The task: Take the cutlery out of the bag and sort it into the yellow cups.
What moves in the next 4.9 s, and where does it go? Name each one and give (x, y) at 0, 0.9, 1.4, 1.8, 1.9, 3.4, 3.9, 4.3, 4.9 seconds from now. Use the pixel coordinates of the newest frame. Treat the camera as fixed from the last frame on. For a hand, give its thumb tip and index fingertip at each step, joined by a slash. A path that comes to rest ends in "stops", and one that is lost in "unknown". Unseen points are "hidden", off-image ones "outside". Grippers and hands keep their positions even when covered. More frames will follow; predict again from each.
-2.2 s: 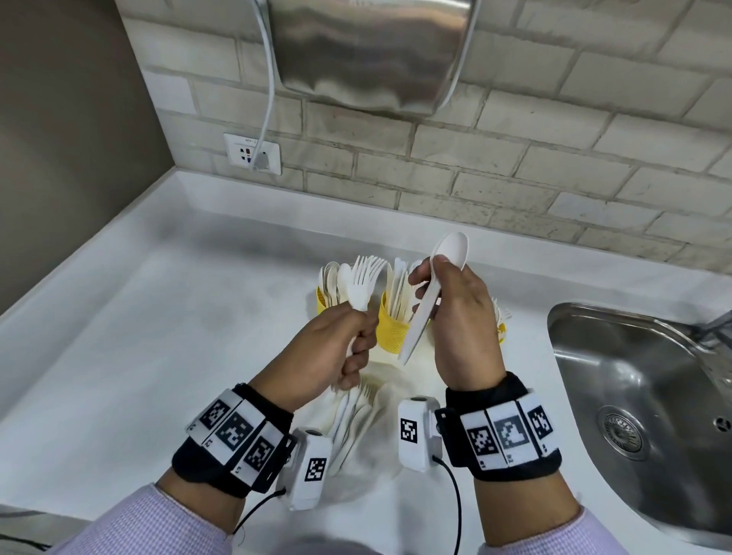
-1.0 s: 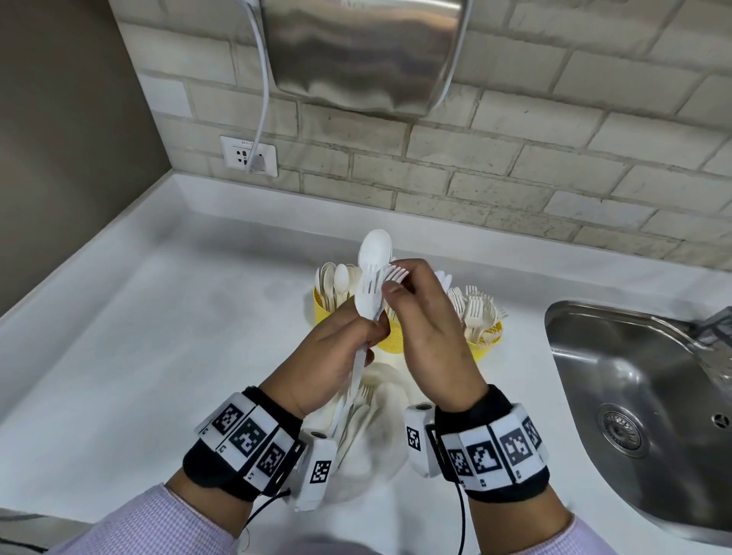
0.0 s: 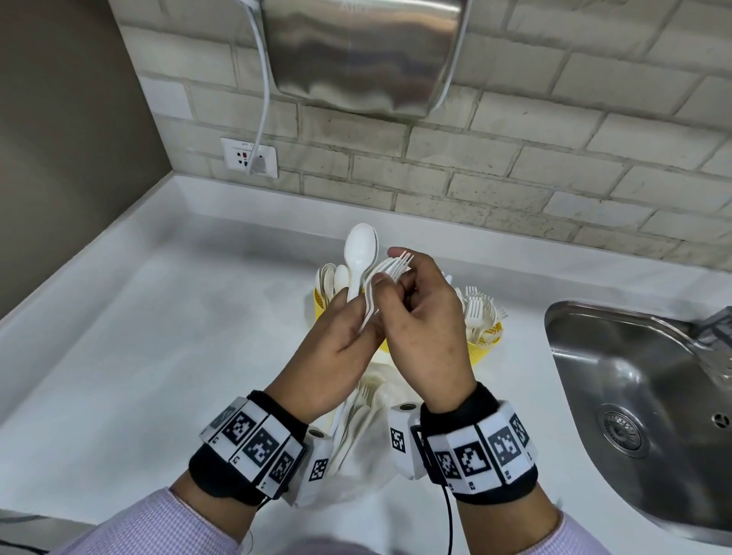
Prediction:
white plastic spoon: (356, 272) (375, 290) (379, 297) (373, 319) (367, 310) (366, 289) hidden hidden hidden
bunch of white plastic forks: (379, 288) (475, 278) (422, 284) (422, 293) (428, 287) (498, 292) (508, 307) hidden hidden
left hand: (383, 307)/(400, 303) (380, 303)/(370, 253) (388, 308)/(389, 307) (391, 321)/(380, 313) (378, 309)/(371, 298) (378, 301)/(366, 261) (416, 344)/(425, 315) (395, 336)/(411, 314) (397, 324)/(403, 325)
right hand: (380, 275)/(383, 263) (491, 251)/(480, 257) (388, 274)/(393, 286) (391, 289)/(392, 288) (424, 288)/(418, 297) (523, 276)/(506, 278) (535, 291)/(534, 309) (477, 324)/(503, 304) (453, 340)/(484, 287)

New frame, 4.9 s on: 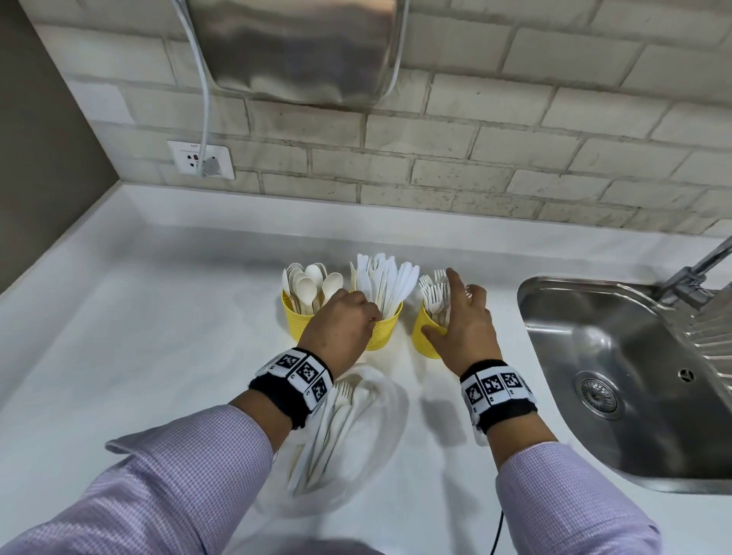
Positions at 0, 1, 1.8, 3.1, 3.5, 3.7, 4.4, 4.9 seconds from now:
bunch of mixed white plastic cutlery: (331, 433) (331, 433) (336, 429) (343, 412) (337, 414) (337, 412) (253, 341) (323, 348)
translucent plastic bag: (339, 441) (339, 441) (340, 417) (348, 422) (348, 422) (351, 422) (364, 405) (364, 405)
left hand: (369, 319)/(376, 319) (328, 440)/(327, 402) (345, 441)/(306, 410) (325, 425)/(325, 425) (334, 423)/(328, 421) (344, 415)/(342, 416) (292, 309)/(297, 306) (366, 329)/(377, 310)
right hand: (427, 328)/(453, 272) (350, 405)/(344, 402) (356, 441)/(349, 418) (372, 406)/(373, 384) (367, 382)/(362, 402) (363, 368)/(354, 395) (369, 397)/(384, 367) (336, 404)/(325, 409)

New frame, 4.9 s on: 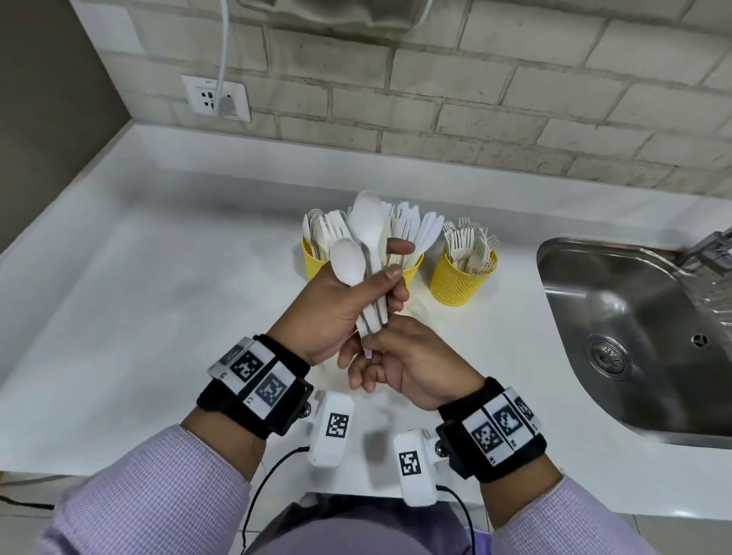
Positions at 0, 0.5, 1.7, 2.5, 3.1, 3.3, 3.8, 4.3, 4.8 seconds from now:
bunch of mixed white plastic cutlery: (361, 275) (405, 289) (430, 250) (437, 251) (430, 256) stops
few white plastic forks: hidden hidden hidden (457, 238) (512, 197) (561, 166) (462, 257) (485, 225) (490, 248)
left hand: (395, 268)/(406, 251) (432, 300)/(452, 295) (447, 262)/(458, 256) (457, 264)/(460, 264) (453, 272)/(455, 273) (444, 274)/(453, 269) (462, 268)/(464, 267) (447, 274)/(458, 275) (436, 263)/(436, 279)
right hand: (361, 342)/(350, 346) (398, 339)/(394, 332) (493, 218)/(483, 192) (473, 214)/(470, 208) (578, 139)/(583, 138) (635, 116)/(649, 115) (479, 203)/(482, 204) (520, 170)/(522, 172) (520, 173)/(517, 148)

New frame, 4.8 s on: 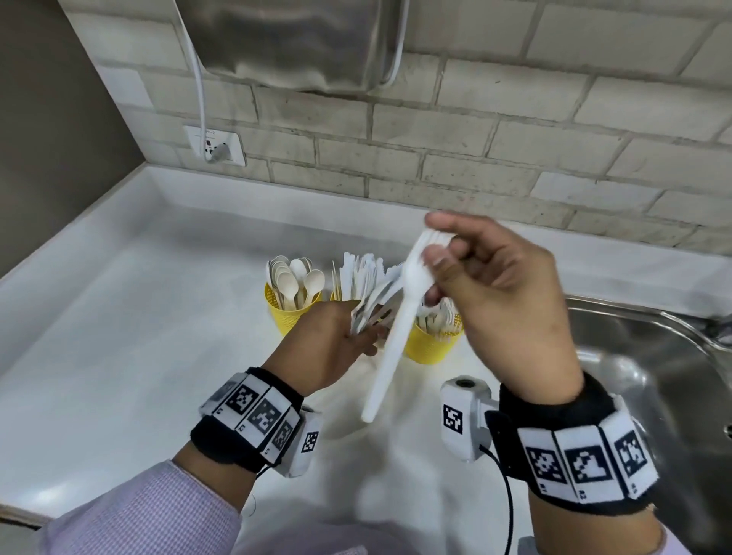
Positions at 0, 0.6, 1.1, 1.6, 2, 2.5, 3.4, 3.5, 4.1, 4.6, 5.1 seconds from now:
bunch of mixed white plastic cutlery: (366, 315) (358, 287) (358, 293) (340, 271) (352, 278) (354, 280) (359, 288) (359, 287) (357, 288) (325, 292) (293, 306)
few white plastic forks: (400, 326) (344, 343) (402, 279) (493, 258) (502, 275) (454, 281) hidden hidden hidden hidden hidden
pair of white plastic spoons: hidden hidden hidden hidden hidden hidden hidden hidden (372, 312) (374, 309) (296, 343)
left hand: (376, 327)/(377, 343) (353, 305)/(354, 299) (339, 314)/(361, 294) (336, 294)/(346, 305) (348, 301)/(354, 310) (354, 296)/(354, 312) (355, 286)/(371, 303) (357, 286)/(377, 300) (365, 292)/(381, 301) (322, 293)/(347, 307) (289, 311)/(302, 344)
right hand: (435, 249)/(433, 222) (364, 281)/(371, 255) (425, 244)/(422, 241) (540, 226)/(541, 215) (555, 240)/(523, 238) (475, 246)/(443, 284) (435, 297)/(444, 269) (429, 298)/(443, 279) (395, 272)/(391, 271) (406, 261)/(401, 248) (323, 299)/(313, 275)

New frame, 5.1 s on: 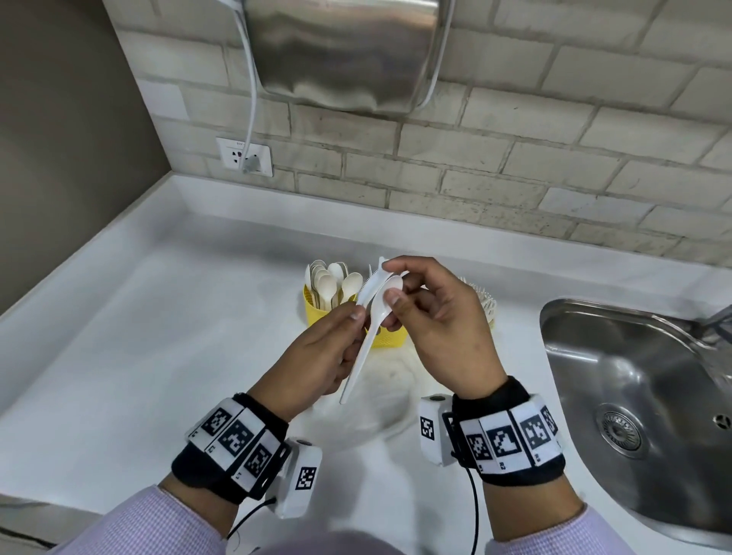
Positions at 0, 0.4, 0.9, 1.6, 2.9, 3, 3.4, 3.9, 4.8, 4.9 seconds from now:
bunch of mixed white plastic cutlery: (365, 300) (345, 312) (326, 293) (296, 281) (337, 284) (335, 288) (334, 295) (375, 286) hidden hidden
pair of white plastic spoons: (371, 332) (354, 335) (349, 311) (332, 281) hidden hidden hidden hidden hidden hidden
left hand: (364, 304)/(371, 335) (340, 316)/(343, 345) (323, 304)/(324, 330) (288, 293)/(303, 309) (325, 294)/(342, 302) (321, 292)/(340, 303) (320, 296)/(333, 310) (335, 278)/(343, 280) (379, 332)/(387, 315) (379, 332)/(389, 313)
right hand: (392, 293)/(386, 271) (372, 294)/(372, 288) (379, 276)/(373, 274) (345, 259)/(328, 252) (352, 270)/(349, 270) (355, 273)/(352, 267) (359, 278)/(364, 271) (421, 247)/(417, 247) (405, 298)/(399, 295) (405, 300)/(401, 297)

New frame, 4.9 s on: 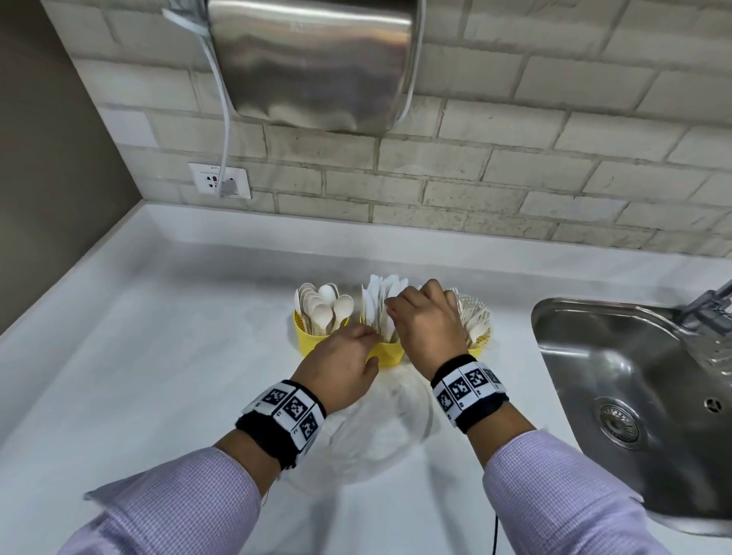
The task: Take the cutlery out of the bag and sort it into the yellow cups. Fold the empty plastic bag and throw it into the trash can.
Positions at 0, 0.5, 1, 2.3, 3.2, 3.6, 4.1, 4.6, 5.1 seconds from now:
translucent plastic bag: (366, 428) (366, 428) (366, 428) (377, 447) (409, 459) (421, 505) (320, 504) (323, 450) (271, 515)
left hand: (377, 354)/(385, 333) (334, 345)/(339, 328) (330, 338)/(334, 337) (355, 424)/(361, 423) (278, 406)/(315, 394) (344, 455)/(334, 457) (226, 456)/(227, 470) (201, 402)/(192, 412) (214, 410)/(222, 400)
right hand: (400, 317)/(395, 315) (388, 354)/(386, 344) (403, 349)/(398, 355) (391, 433)/(411, 397) (486, 453)/(487, 449) (458, 439)/(479, 436) (415, 454)/(433, 447) (484, 440)/(488, 428) (397, 461)/(406, 428)

